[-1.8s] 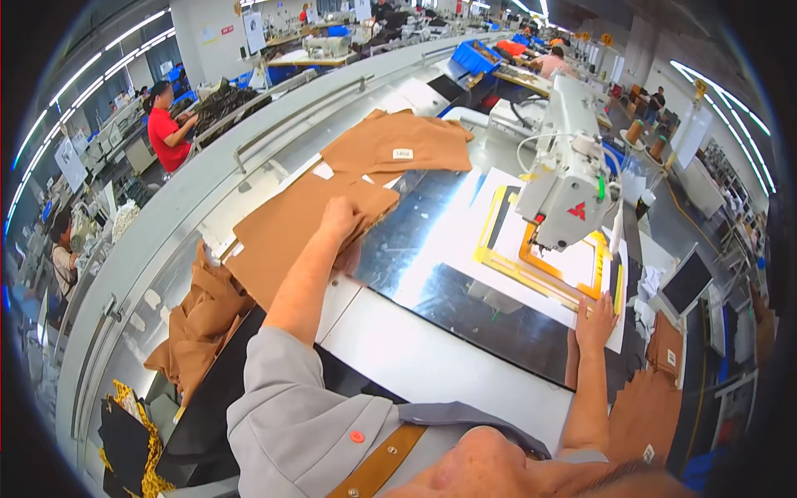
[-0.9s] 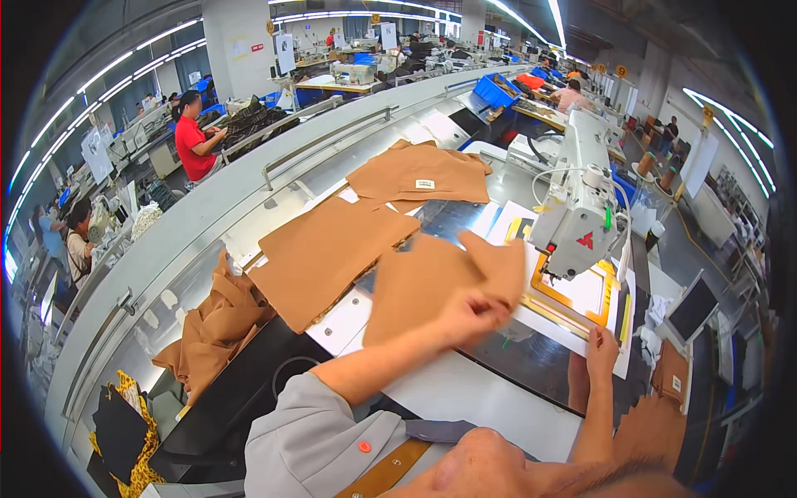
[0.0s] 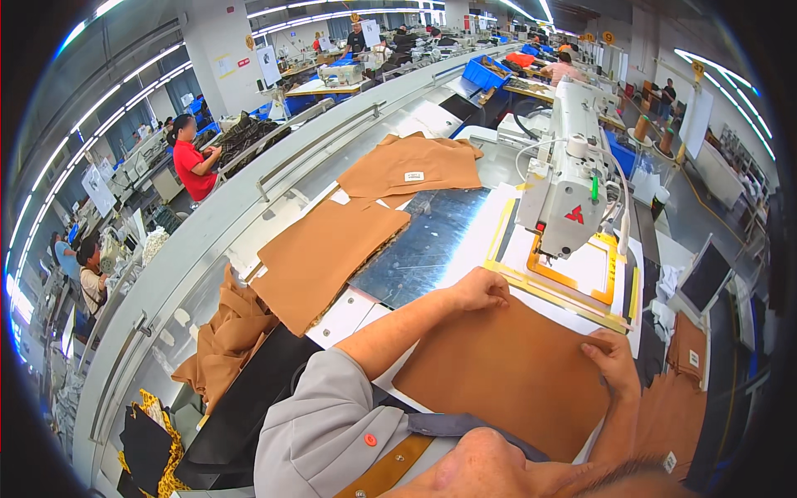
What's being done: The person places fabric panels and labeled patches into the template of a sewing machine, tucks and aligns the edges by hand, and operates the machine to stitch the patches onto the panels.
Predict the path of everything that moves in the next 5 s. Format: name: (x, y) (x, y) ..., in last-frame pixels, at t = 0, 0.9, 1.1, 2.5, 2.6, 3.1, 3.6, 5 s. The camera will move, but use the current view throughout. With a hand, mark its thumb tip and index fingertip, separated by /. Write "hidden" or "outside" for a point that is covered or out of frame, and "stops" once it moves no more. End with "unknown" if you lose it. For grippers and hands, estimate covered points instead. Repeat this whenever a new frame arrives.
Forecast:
large brown fabric panel: (511, 371) (525, 366) (534, 358) (573, 283) (574, 289) (572, 276) (571, 273) (581, 274)
left hand: (505, 307)/(505, 297) (507, 275)/(496, 274) (512, 265)/(503, 262) (516, 266)/(506, 252) (514, 264)/(507, 259) (510, 262)/(508, 253) (507, 301)/(509, 266) (499, 297)/(499, 267)
right hand: (584, 350)/(583, 349) (602, 324)/(606, 327) (609, 312)/(612, 314) (621, 313)/(631, 294) (622, 308)/(632, 290) (619, 321)/(631, 300) (608, 343)/(622, 318) (608, 344)/(619, 326)

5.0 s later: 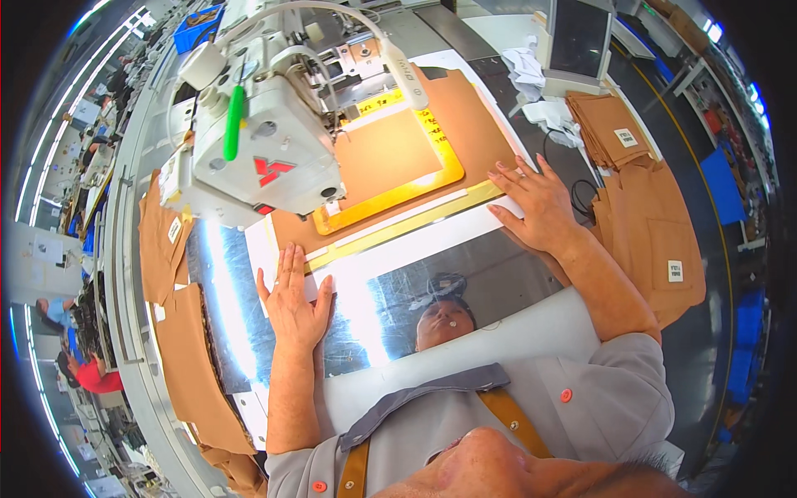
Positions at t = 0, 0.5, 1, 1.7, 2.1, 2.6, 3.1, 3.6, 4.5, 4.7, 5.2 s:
small brown patch with white label: (613, 128) (613, 128) (615, 129) (610, 125) (614, 129) (616, 129) (499, 218) (494, 223) (505, 224) stops
left hand: (326, 279)/(296, 248) outside outside outside outside (355, 279)/(352, 277) (345, 206)/(346, 194) (329, 224)/(331, 211) (363, 226)/(348, 209) (355, 229)/(349, 214) (305, 184)/(318, 169)
right hand: (497, 208)/(494, 175) (508, 187)/(510, 158) (605, 156)/(611, 153) (606, 155)/(611, 155) (612, 146)/(614, 152) (620, 142)/(623, 144) (494, 247)/(499, 239) (465, 207)/(466, 182) (369, 199)/(370, 183) (349, 203)/(350, 191) (351, 203)/(354, 198)

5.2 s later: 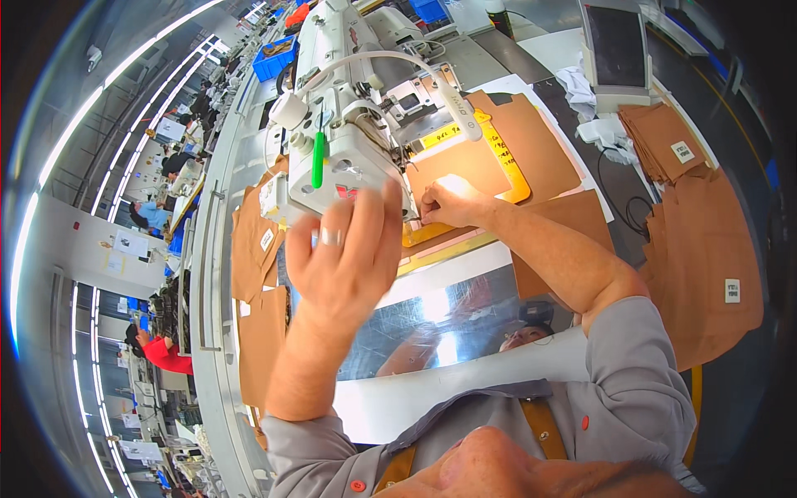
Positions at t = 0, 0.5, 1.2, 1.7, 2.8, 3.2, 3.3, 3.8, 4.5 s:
small brown patch with white label: (563, 244) (563, 244) (563, 244) (563, 244) (553, 247) (486, 212) (470, 196) (446, 191) (432, 201)
left hand: (375, 206)/(384, 195) (358, 133)/(356, 145) (371, 146)/(372, 151) (408, 184)/(414, 181) (506, 311)/(515, 294) (456, 273)/(461, 254) (441, 259)/(445, 242) (431, 242)/(423, 224) (433, 243)/(419, 229)
right hand: (426, 224)/(428, 219) (421, 219)/(422, 217) (420, 216)/(421, 214) (431, 196)/(427, 198) (522, 226)/(519, 196) (447, 180)/(449, 174) (429, 175)/(429, 168) (409, 165)/(410, 161) (417, 185)/(416, 176)

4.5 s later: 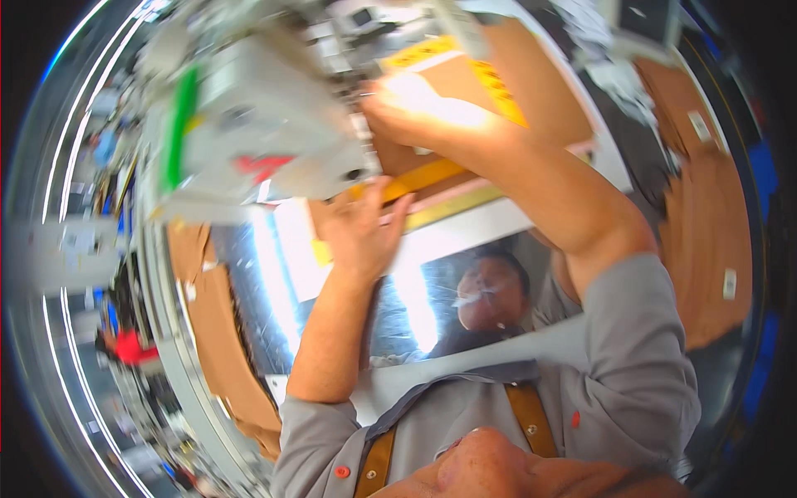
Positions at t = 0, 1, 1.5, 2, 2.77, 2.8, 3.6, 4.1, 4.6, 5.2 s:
small brown patch with white label: (413, 144) (434, 155) (428, 153) (444, 138) (443, 122) (443, 122) (447, 139) (454, 169) (464, 200) (468, 214)
left hand: (414, 199)/(396, 180) (436, 185)/(408, 172) (433, 193)/(413, 173) (440, 201)/(418, 169) (440, 194)/(410, 164) (439, 195)/(410, 163) (450, 223)/(416, 183) (455, 262)/(417, 213) (461, 298)/(425, 243) (457, 253)/(436, 222)
right hand: (391, 122)/(389, 109) (422, 160)/(395, 129) (417, 145)/(394, 112) (401, 138)/(391, 104) (401, 135)/(397, 104) (401, 136)/(397, 105) (408, 147)/(400, 118) (416, 165)/(402, 138) (429, 197)/(416, 164) (454, 200)/(439, 173)

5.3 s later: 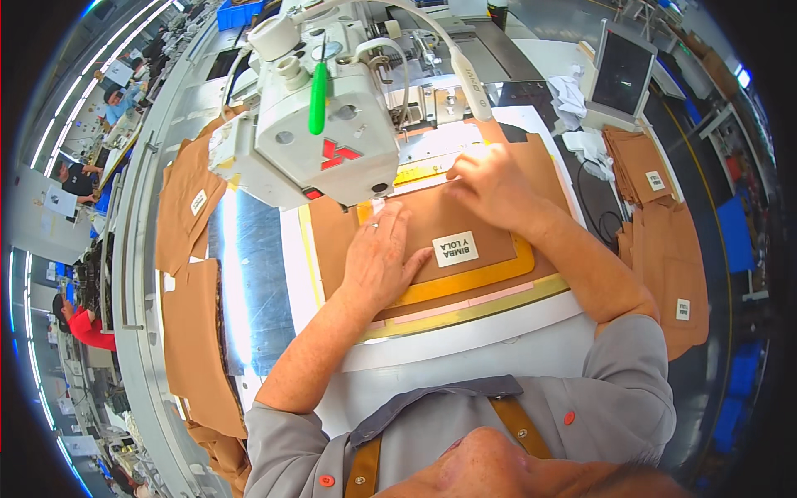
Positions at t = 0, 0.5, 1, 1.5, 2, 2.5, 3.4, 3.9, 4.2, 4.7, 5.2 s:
small brown patch with white label: (446, 232) (447, 230) (449, 229) (444, 230) (438, 233) (424, 233) (389, 245) (367, 248) (354, 249) (352, 254) (349, 254)
left hand: (428, 254)/(409, 221) (426, 253)/(405, 212) (419, 253)/(401, 213) (433, 260)/(412, 212) (433, 265)/(412, 212) (424, 259)/(405, 212) (375, 267)/(353, 221) (353, 267)/(328, 224) (352, 265)/(324, 218) (382, 246)/(386, 212) (394, 255)/(390, 208)
right hand: (453, 199)/(456, 184) (481, 178)/(492, 174) (484, 177)/(498, 176) (455, 232)/(456, 191) (439, 241)/(437, 192) (438, 237)/(431, 188) (415, 233)/(414, 194) (412, 241)/(412, 202) (400, 243)/(397, 206) (406, 253)/(400, 216) (420, 290)/(419, 281)

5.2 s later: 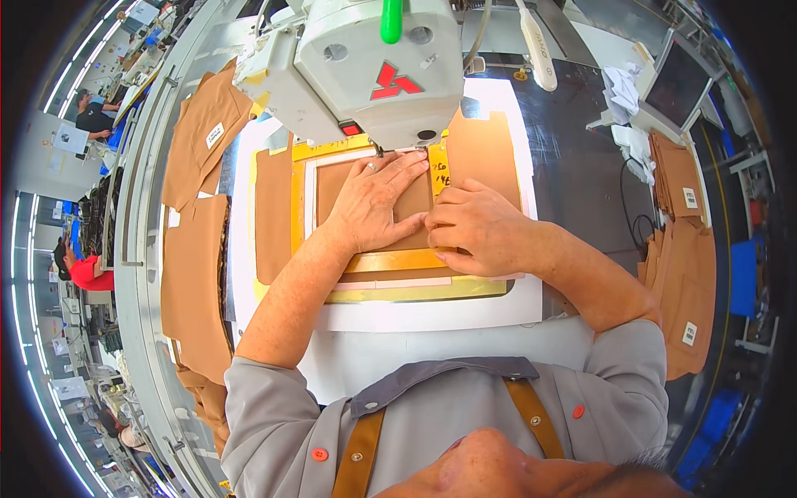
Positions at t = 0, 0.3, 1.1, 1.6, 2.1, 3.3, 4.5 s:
large brown fabric panel: (376, 204) (376, 204) (376, 204) (376, 204) (376, 204) (376, 204) (455, 140)
small brown patch with white label: (374, 205) (373, 206) (375, 194) (372, 174) (369, 167) (359, 129) (467, 115)
left hand: (420, 214)/(424, 164) (424, 224)/(426, 165) (423, 209)/(422, 163) (417, 199)/(424, 165) (419, 207)/(421, 171) (409, 222)/(371, 168) (376, 190)/(350, 160)
right hand: (445, 256)/(445, 246) (446, 260)/(449, 250) (444, 250)/(441, 236) (440, 230)/(433, 205) (436, 211)/(436, 175) (447, 190)/(447, 146) (565, 154)/(562, 137)

